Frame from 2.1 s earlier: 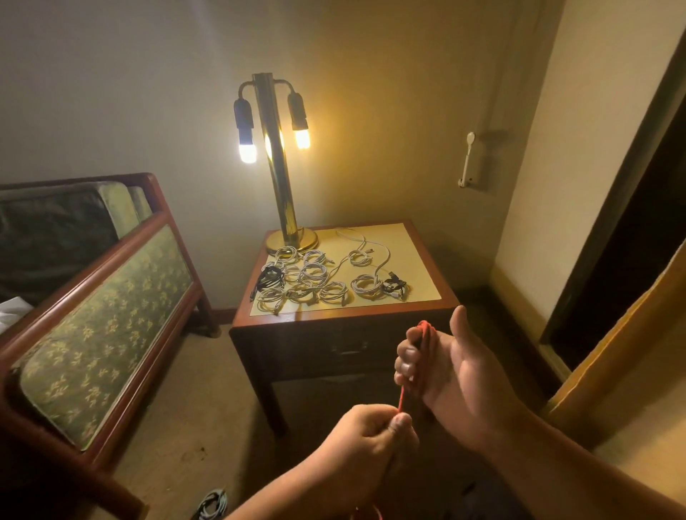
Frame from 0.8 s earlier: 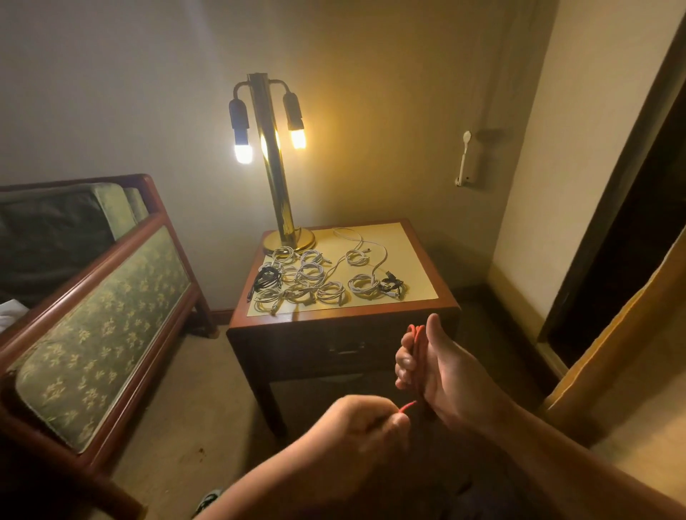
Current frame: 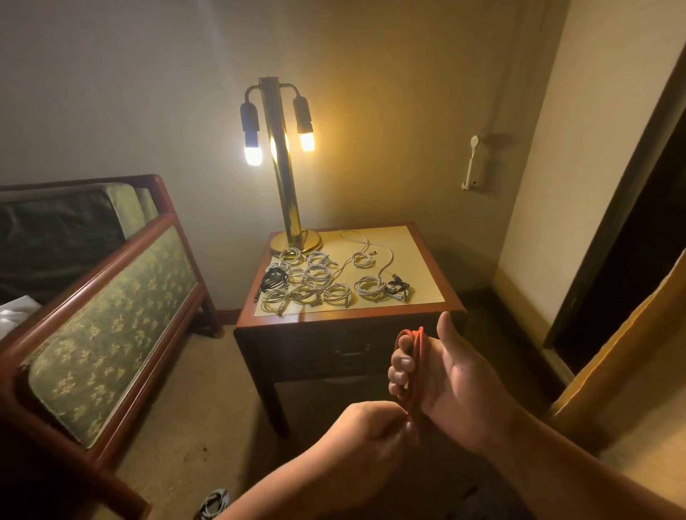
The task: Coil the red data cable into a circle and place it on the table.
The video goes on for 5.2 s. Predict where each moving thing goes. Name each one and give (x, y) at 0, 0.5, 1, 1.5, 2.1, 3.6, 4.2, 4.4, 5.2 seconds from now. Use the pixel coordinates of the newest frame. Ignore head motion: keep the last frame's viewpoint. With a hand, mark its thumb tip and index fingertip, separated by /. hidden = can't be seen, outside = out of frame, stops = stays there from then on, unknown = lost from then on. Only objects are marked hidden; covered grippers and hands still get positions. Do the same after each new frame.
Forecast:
red data cable: (416, 367) (387, 404) (428, 366) (398, 383) (394, 405) (395, 404) (381, 378) (380, 369) (369, 259)
left hand: (412, 423)/(412, 443) (355, 350)/(363, 355) (427, 418)/(427, 453) (383, 381)/(390, 401) (369, 355)/(373, 374) (373, 364)/(389, 370) (362, 335)/(361, 335) (346, 336)/(348, 328) (375, 258)/(372, 257)
right hand: (436, 309)/(397, 347) (394, 346)/(358, 405) (450, 307)/(402, 342) (419, 323)/(374, 380) (403, 344)/(366, 405) (384, 391)/(371, 407) (381, 359)/(371, 370) (380, 343)/(371, 363) (378, 234)/(363, 256)

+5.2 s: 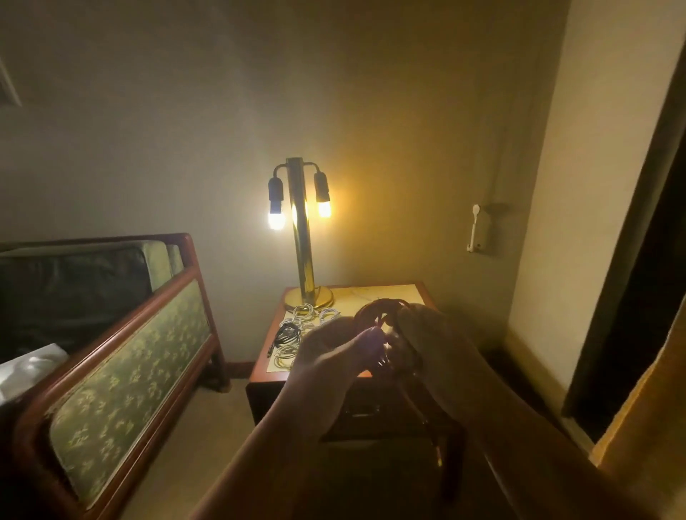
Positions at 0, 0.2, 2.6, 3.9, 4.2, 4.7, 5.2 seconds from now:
red data cable: (382, 327) (374, 335) (393, 389) (413, 394) (411, 397) (421, 392) (432, 393)
left hand: (387, 328)/(384, 324) (375, 339)/(359, 291) (396, 426)/(377, 355) (417, 416)/(423, 377) (418, 416)/(430, 384) (425, 395)/(422, 371) (425, 384)/(414, 379)
right hand: (389, 305)/(377, 325) (384, 308)/(369, 319) (401, 368)/(394, 377) (424, 379)/(416, 382) (419, 381)/(411, 385) (432, 372)/(423, 379) (438, 379)/(436, 382)

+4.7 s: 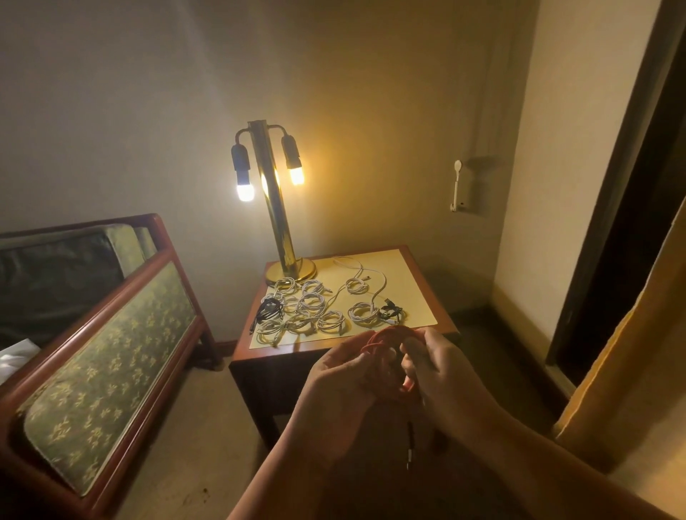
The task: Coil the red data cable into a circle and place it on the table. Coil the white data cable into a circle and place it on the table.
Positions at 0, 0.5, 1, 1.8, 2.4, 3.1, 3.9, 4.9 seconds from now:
red data cable: (392, 359) (405, 359) (395, 371) (399, 368) (408, 362) (406, 359) (399, 366) (324, 277)
left hand: (392, 363)/(393, 337) (395, 351)/(387, 346) (407, 384)/(403, 355) (414, 381)/(390, 338) (395, 373)/(398, 365) (373, 359)/(373, 353) (383, 364)/(387, 367) (319, 271)/(313, 278)
right hand: (404, 338)/(397, 345) (412, 344)/(411, 346) (398, 358)/(401, 358) (407, 362)/(408, 359) (407, 368)/(408, 351) (409, 356)/(405, 354) (402, 359)/(399, 364) (392, 300)/(402, 295)

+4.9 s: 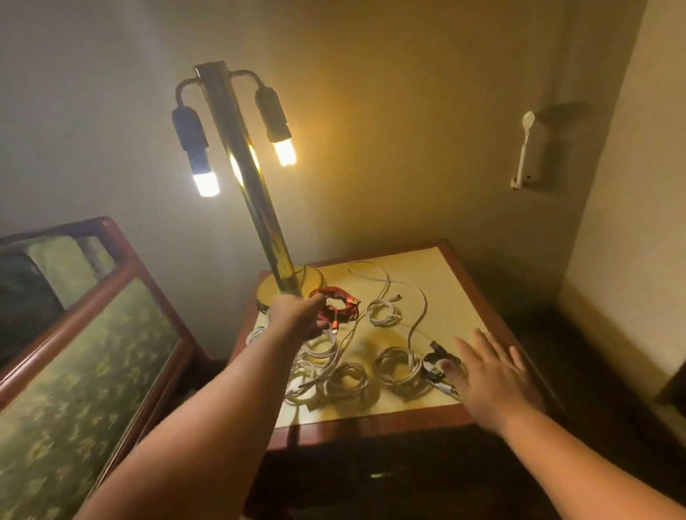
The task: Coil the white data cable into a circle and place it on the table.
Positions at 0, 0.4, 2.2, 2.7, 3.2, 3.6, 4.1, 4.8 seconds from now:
red data cable: (334, 306) (333, 287) (344, 291) stops
white data cable: (387, 281) (387, 281) (395, 248) (377, 263) (331, 303) outside outside outside
left hand: (325, 301)/(317, 310) (327, 277)/(319, 286) (391, 223)/(403, 225) unknown
right hand: (446, 356)/(456, 332) (447, 354)/(455, 327) (447, 352)/(457, 331) (460, 333)/(480, 316) (469, 419)/(456, 428) outside outside outside

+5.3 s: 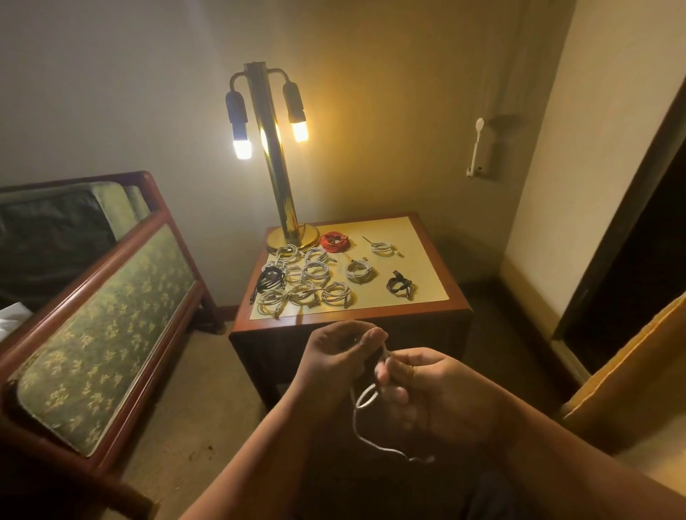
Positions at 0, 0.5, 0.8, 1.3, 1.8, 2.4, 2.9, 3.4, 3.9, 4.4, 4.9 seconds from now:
white data cable: (372, 395) (375, 367) (345, 364) (348, 378) (372, 365) (372, 362) (365, 372) (363, 387) (371, 401) (382, 389) (376, 401)
left hand: (382, 333)/(387, 339) (372, 357)/(380, 383) (345, 353)/(347, 365) (357, 339)/(366, 350) (360, 350)/(365, 372) (370, 372)/(384, 402) (352, 364)/(356, 367) (361, 359)/(364, 363) (345, 360)/(355, 351) (365, 366)/(359, 348) (364, 372)/(379, 355)
right hand: (380, 362)/(373, 380) (386, 305)/(374, 306) (369, 330)/(359, 353) (353, 340)/(350, 359) (374, 336)/(361, 362) (379, 303)/(374, 321) (352, 341)/(347, 377) (363, 372)/(360, 392) (374, 376)/(373, 396) (391, 367)/(387, 385) (389, 382)/(383, 396)

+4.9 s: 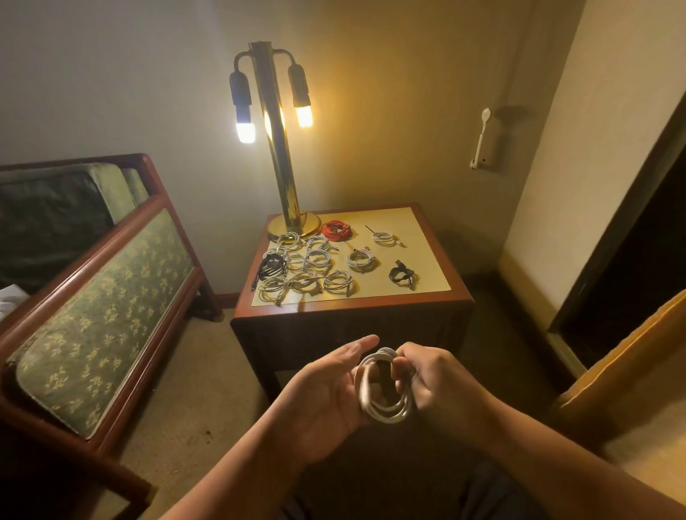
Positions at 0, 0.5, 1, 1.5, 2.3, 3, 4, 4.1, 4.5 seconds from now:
white data cable: (384, 386) (385, 374) (394, 364) (381, 366) (383, 371) (395, 384) (423, 382) (427, 380) (438, 349)
left hand: (374, 357)/(386, 341) (360, 366)/(364, 351) (371, 368)/(370, 356) (378, 360)/(363, 351) (369, 371)/(360, 342) (373, 383)/(375, 368) (369, 366)/(369, 363) (370, 361)/(366, 359) (345, 355)/(341, 355)
right hand: (395, 369)/(390, 382) (400, 361)/(395, 377) (408, 352)/(404, 368) (396, 366)/(383, 372) (394, 370)/(393, 351) (402, 397)/(360, 344) (414, 362)/(381, 354) (418, 362)/(384, 351) (431, 342)/(401, 321)

